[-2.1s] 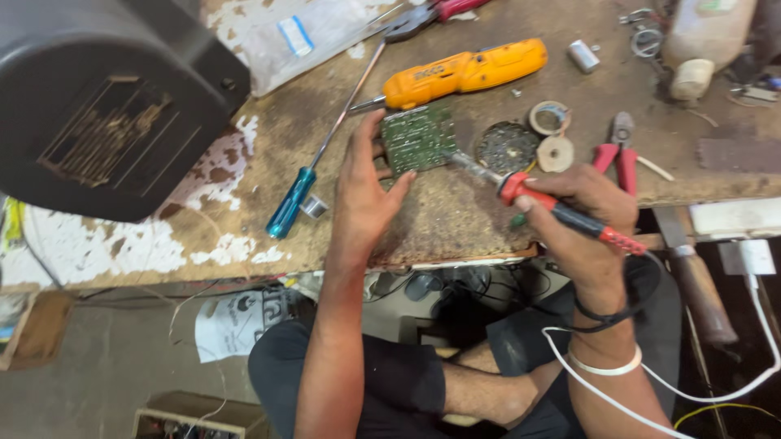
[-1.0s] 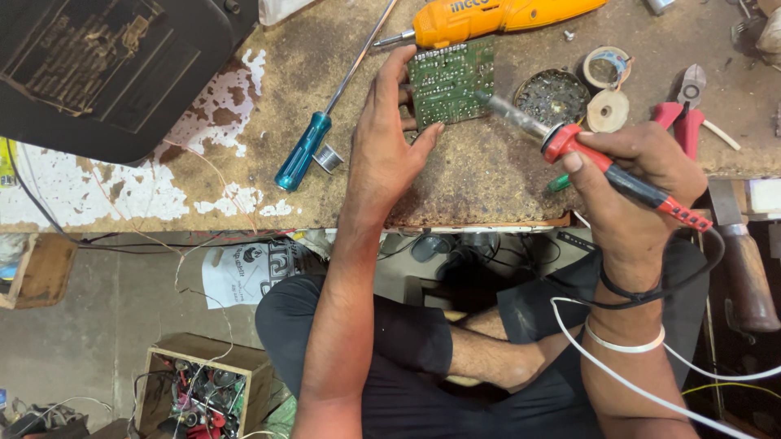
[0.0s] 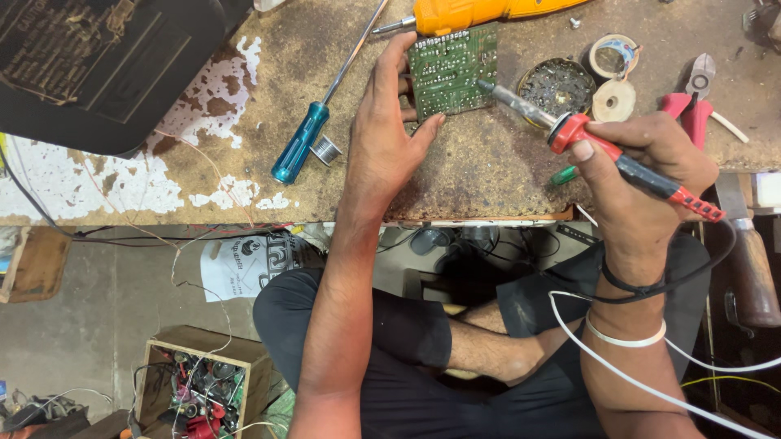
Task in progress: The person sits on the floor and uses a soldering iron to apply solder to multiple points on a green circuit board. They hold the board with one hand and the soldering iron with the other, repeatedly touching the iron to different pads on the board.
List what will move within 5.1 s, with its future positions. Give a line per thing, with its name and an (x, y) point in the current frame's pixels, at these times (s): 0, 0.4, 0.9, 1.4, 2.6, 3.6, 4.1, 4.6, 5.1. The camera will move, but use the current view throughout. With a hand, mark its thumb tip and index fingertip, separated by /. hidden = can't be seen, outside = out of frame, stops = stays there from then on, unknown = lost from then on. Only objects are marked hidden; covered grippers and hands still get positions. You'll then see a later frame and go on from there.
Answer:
green circuit board: (453, 73) (455, 73) (442, 69) (489, 89) (479, 126) (486, 128) (491, 124) (483, 109) (476, 89)
red and black soldering iron: (598, 145) (586, 151) (574, 150) (620, 174) (619, 214) (641, 217) (638, 211) (619, 196) (599, 169)
left hand: (444, 116)/(408, 36) (445, 116)/(412, 36) (435, 115)/(394, 33) (480, 129)/(445, 50) (463, 165)/(434, 91) (472, 169)/(439, 92) (476, 165)/(445, 88) (470, 150)/(434, 70) (465, 132)/(428, 52)
right hand: (574, 144)/(596, 132) (570, 143)/(590, 131) (555, 141)/(576, 129) (601, 162)/(617, 159) (594, 207)/(621, 198) (616, 213)/(645, 204) (612, 205)/(640, 200) (596, 191)/(626, 188) (575, 169)/(603, 156)

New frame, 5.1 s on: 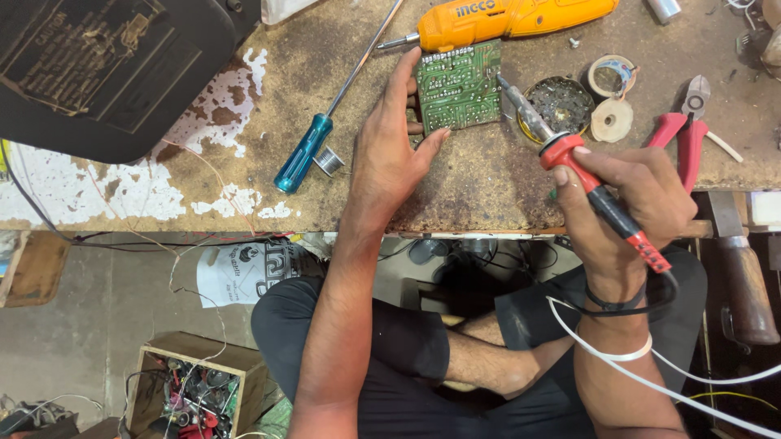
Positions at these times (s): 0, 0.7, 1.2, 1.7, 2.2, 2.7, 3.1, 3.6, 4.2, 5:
green circuit board: (459, 88) (434, 69) (425, 66) (407, 65) (394, 66) (386, 66) (383, 71) (375, 71) (374, 72) (394, 86)
red and black soldering iron: (578, 168) (545, 147) (536, 147) (531, 144) (520, 145) (499, 148) (491, 152) (471, 152) (487, 145) (462, 159)
left hand: (449, 132)/(411, 50) (426, 117)/(382, 31) (418, 115)/(377, 26) (402, 114)/(357, 27) (389, 113)/(344, 26) (381, 115)/(335, 25) (378, 118)/(332, 31) (372, 118)/(322, 30) (370, 119)/(319, 32) (386, 133)/(346, 50)
right hand: (555, 168)/(583, 155) (524, 149)/(550, 136) (514, 146)/(542, 136) (510, 140)/(533, 126) (500, 148)/(525, 133) (482, 146)/(503, 134) (471, 146)/(495, 141) (454, 147)/(476, 135) (468, 144)/(493, 136) (444, 160)/(466, 149)

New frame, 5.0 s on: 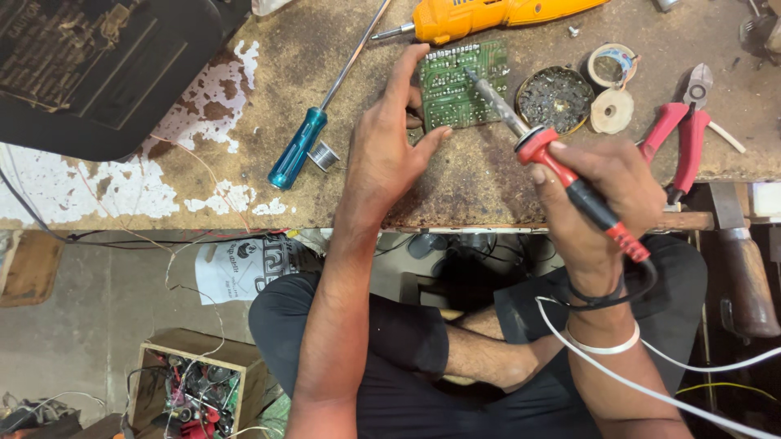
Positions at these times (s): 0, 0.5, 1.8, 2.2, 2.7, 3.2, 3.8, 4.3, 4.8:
green circuit board: (465, 85) (460, 87) (463, 97) (461, 105) (460, 110) (468, 106) (472, 98) (470, 95) (412, 76)
red and black soldering iron: (554, 162) (595, 164) (610, 178) (538, 204) (533, 210) (538, 203) (530, 201) (589, 174) (608, 140)
left hand: (450, 133)/(419, 49) (447, 134)/(414, 48) (449, 142)/(417, 61) (449, 150)/(415, 68) (453, 155)/(415, 74) (459, 152)/(423, 72) (462, 142)/(429, 64) (460, 134)/(428, 64) (399, 99)/(379, 46)
right hand: (533, 163)/(558, 152) (571, 164)/(599, 152) (588, 166)/(608, 163) (518, 200)/(543, 188) (507, 203)/(535, 191) (511, 198)/(536, 186) (509, 203)/(528, 185) (573, 171)/(590, 165) (605, 156)/(621, 144)

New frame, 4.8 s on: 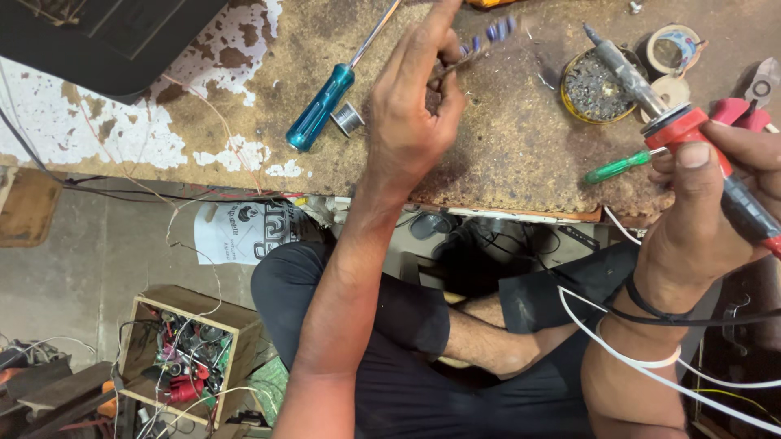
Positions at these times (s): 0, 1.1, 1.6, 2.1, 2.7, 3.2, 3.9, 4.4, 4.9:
green circuit board: (478, 46) (533, 60) (512, 76) (544, 67) (532, 74) (520, 110) (560, 183) (516, 99) (513, 78)
red and black soldering iron: (693, 144) (717, 125) (723, 145) (687, 167) (698, 168) (681, 163) (770, 302) (700, 181) (676, 164)
left hand: (455, 72)/(452, 4) (506, 79)/(508, 61) (498, 66)/outside (533, 100)/outside (500, 87)/(510, 23) (500, 120)/(488, 33) (534, 182)/(532, 104) (487, 100)/(492, 25) (491, 81)/(500, 16)
right hand: (688, 162)/(705, 149) (710, 134)/(727, 125) (709, 141)/(730, 138) (661, 158)/(686, 146) (694, 157)/(707, 151) (675, 149)/(687, 143) (762, 292)/(776, 277) (686, 169)/(696, 164) (656, 152)/(677, 149)

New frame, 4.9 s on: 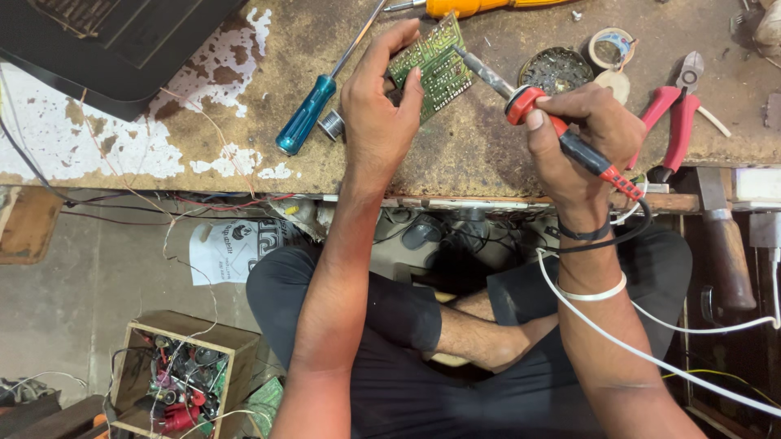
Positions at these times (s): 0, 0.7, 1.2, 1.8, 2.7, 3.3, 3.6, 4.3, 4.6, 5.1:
green circuit board: (431, 67) (431, 73) (427, 73) (417, 76) (458, 95) (472, 78) (527, 96) (539, 131) (548, 128) (471, 83)
red and black soldering iron: (547, 119) (545, 120) (539, 115) (673, 125) (777, 195) outside outside outside outside (633, 126)
left hand: (417, 72)/(411, 22) (417, 76)/(411, 29) (416, 73)/(409, 27) (406, 83)/(383, 24) (430, 91)/(432, 48) (446, 75)/(443, 32) (501, 93)/(503, 54) (516, 130)/(512, 89) (542, 151)/(533, 80) (476, 126)/(436, 17)
right hand: (530, 110)/(548, 109) (530, 108)/(548, 108) (528, 104)/(545, 103) (647, 102)/(664, 116) outside outside outside outside outside (639, 109)/(643, 113)

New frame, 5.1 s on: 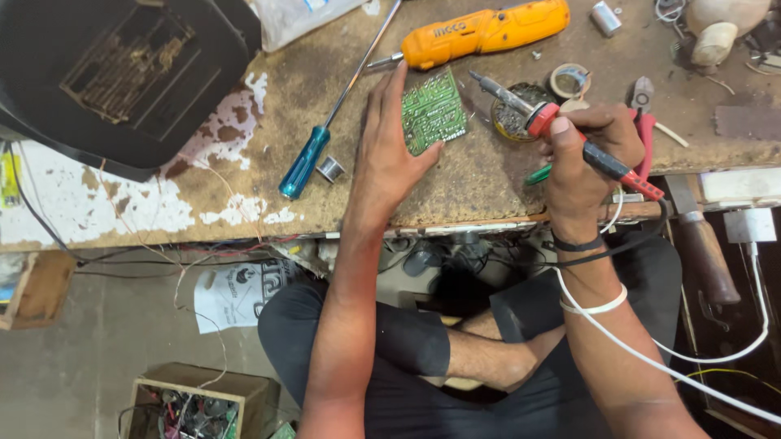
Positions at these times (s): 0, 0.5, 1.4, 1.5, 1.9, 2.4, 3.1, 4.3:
red and black soldering iron: (563, 133) (536, 150) (534, 139) (533, 139) (532, 140) (530, 140) (528, 135) (535, 130)
left hand: (442, 146)/(398, 62) (438, 146)/(406, 86) (446, 143)/(418, 84) (446, 143)/(418, 84) (446, 141)/(418, 86) (446, 141)/(417, 85) (442, 139)/(414, 80) (444, 133)/(417, 73)
right hand: (563, 119)/(570, 123) (530, 142)/(542, 147) (523, 136)/(535, 129) (522, 136)/(534, 129) (519, 136)/(532, 132) (519, 136)/(532, 131) (516, 133)/(529, 129) (523, 124)/(534, 119)

